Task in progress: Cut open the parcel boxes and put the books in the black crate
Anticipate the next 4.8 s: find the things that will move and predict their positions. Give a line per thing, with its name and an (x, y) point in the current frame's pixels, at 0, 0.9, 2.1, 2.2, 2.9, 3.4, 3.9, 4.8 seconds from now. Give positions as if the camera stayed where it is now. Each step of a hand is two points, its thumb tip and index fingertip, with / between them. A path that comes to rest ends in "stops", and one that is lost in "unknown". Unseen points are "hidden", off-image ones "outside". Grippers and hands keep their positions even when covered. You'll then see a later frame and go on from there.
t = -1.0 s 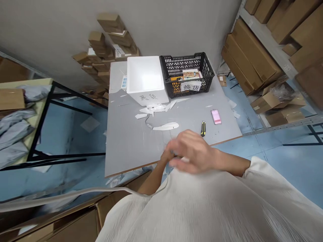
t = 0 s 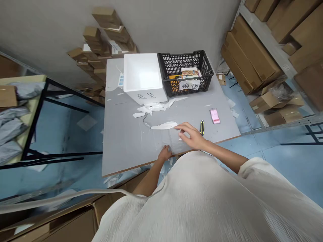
plain square cardboard box: hidden hidden outside outside outside outside hidden (66, 157)
right hand: (179, 137)/(172, 128) (203, 136)/(200, 131) (170, 148)/(165, 139) (163, 157)/(158, 147) outside outside outside (104, 151)/(108, 134)

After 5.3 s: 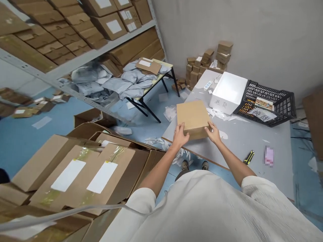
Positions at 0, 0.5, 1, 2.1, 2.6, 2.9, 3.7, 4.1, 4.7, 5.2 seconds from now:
plain square cardboard box: (193, 118) (198, 118) (198, 119) (202, 118) stops
square cardboard box with white label: (25, 227) (25, 227) (25, 227) (25, 227) (46, 221) (46, 220) (61, 163) (137, 120) (160, 108) (172, 118)
left hand: (187, 134)/(185, 123) (189, 135)/(190, 125) (187, 131)/(187, 122) (73, 236)/(47, 230) outside outside outside (140, 158)/(120, 152) (154, 129)/(145, 119) (163, 131)/(160, 120)
right hand: (205, 127)/(207, 122) (205, 132)/(208, 128) (203, 129)/(204, 125) (90, 217)/(89, 202) outside outside (78, 214)/(85, 174) (160, 143)/(162, 125) (171, 123)/(176, 113) (177, 129)/(182, 122)

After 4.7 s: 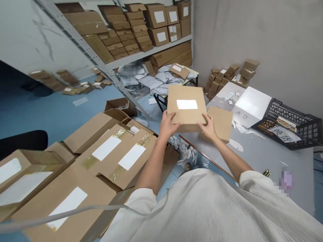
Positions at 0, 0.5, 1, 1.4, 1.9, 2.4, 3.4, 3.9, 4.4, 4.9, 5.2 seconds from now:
plain square cardboard box: (220, 124) (220, 124) (225, 126) (225, 129) (229, 133) (230, 132) (233, 130) stops
square cardboard box with white label: (187, 108) (193, 119) (197, 122) (198, 121) (205, 119) (205, 118) (208, 116) stops
small oblong taped parcel box: (133, 157) (133, 157) (133, 157) (133, 157) (133, 157) (133, 157) (140, 153) (141, 154) (140, 155) (162, 149) (195, 145)
left hand: (181, 123)/(175, 113) (184, 128)/(183, 118) (192, 134)/(188, 123) (193, 133)/(190, 120) (198, 130)/(196, 117) (199, 127)/(197, 118) (145, 164)/(135, 155) (129, 177)/(121, 168) (134, 175)/(125, 166) (151, 165)/(145, 155) (179, 156)/(176, 146)
right hand: (197, 122)/(201, 114) (197, 129)/(201, 124) (215, 133)/(218, 129) (214, 137)/(221, 133) (218, 138)/(224, 136) (221, 135)/(223, 136) (163, 148)/(160, 147) (152, 144)/(155, 134) (155, 142)/(159, 132) (181, 137)/(185, 129) (216, 137)/(219, 131)

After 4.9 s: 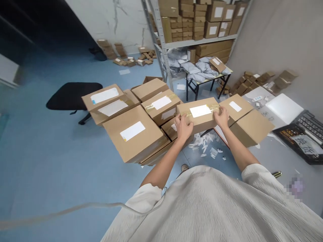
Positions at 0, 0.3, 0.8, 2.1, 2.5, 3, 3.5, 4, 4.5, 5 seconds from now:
small oblong taped parcel box: (199, 115) (232, 120) (291, 140) (305, 148) (303, 148) (301, 150) (309, 152) stops
smartphone with pink screen: (296, 187) (296, 187) (296, 187) (296, 187) (296, 187) (296, 187) (296, 187) (290, 182) (304, 184) (306, 184)
left hand: (190, 123)/(187, 115) (213, 122)/(213, 114) (264, 137)/(267, 129) (268, 147)/(266, 141) (273, 152)/(270, 142) (270, 152)/(270, 144) (275, 154)/(276, 150) stops
right hand: (215, 112)/(219, 108) (244, 119)/(248, 116) (302, 147)/(306, 145) (294, 164)/(294, 161) (292, 166)/(294, 163) (294, 171)/(296, 171) (283, 180)/(280, 182) (275, 183)/(288, 191) (286, 185)/(294, 191) (264, 175)/(263, 179)

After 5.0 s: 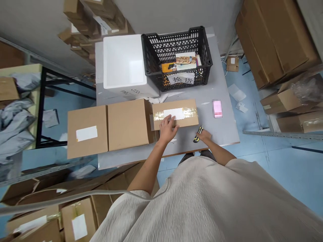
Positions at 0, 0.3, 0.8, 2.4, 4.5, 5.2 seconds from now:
small oblong taped parcel box: (175, 114) (175, 114) (176, 114) (186, 123) (183, 118) (182, 122)
black and yellow utility knife: (198, 134) (214, 129) (214, 134) stops
left hand: (178, 126)/(176, 117) (178, 126)/(176, 117) (169, 121)/(164, 113) (164, 119)/(165, 120) unknown
right hand: (197, 133)/(200, 134) (212, 130)/(215, 129) (205, 114)/(205, 113) (207, 112)/(205, 112) (201, 116)/(204, 108) (199, 125)/(201, 108)

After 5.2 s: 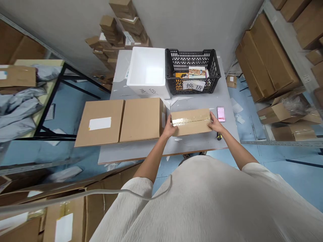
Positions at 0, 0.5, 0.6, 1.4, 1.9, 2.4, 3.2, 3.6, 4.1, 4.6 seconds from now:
small oblong taped parcel box: (191, 122) (192, 116) (192, 115) (192, 119) (193, 122) (196, 114) (199, 115) (197, 114) (185, 111) (182, 109)
left hand: (179, 126)/(171, 113) (177, 114)/(169, 106) (175, 115)/(170, 110) (174, 119)/(173, 117) (179, 120)/(175, 115) (180, 111)/(174, 105) (184, 125)/(180, 116) (198, 126)/(197, 116) (199, 119)/(198, 109) (189, 120)/(192, 114)
right hand: (206, 125)/(207, 111) (208, 115)/(212, 105) (210, 114)/(212, 107) (212, 115)/(210, 116) (208, 117)/(210, 113) (215, 109)/(216, 105) unknown

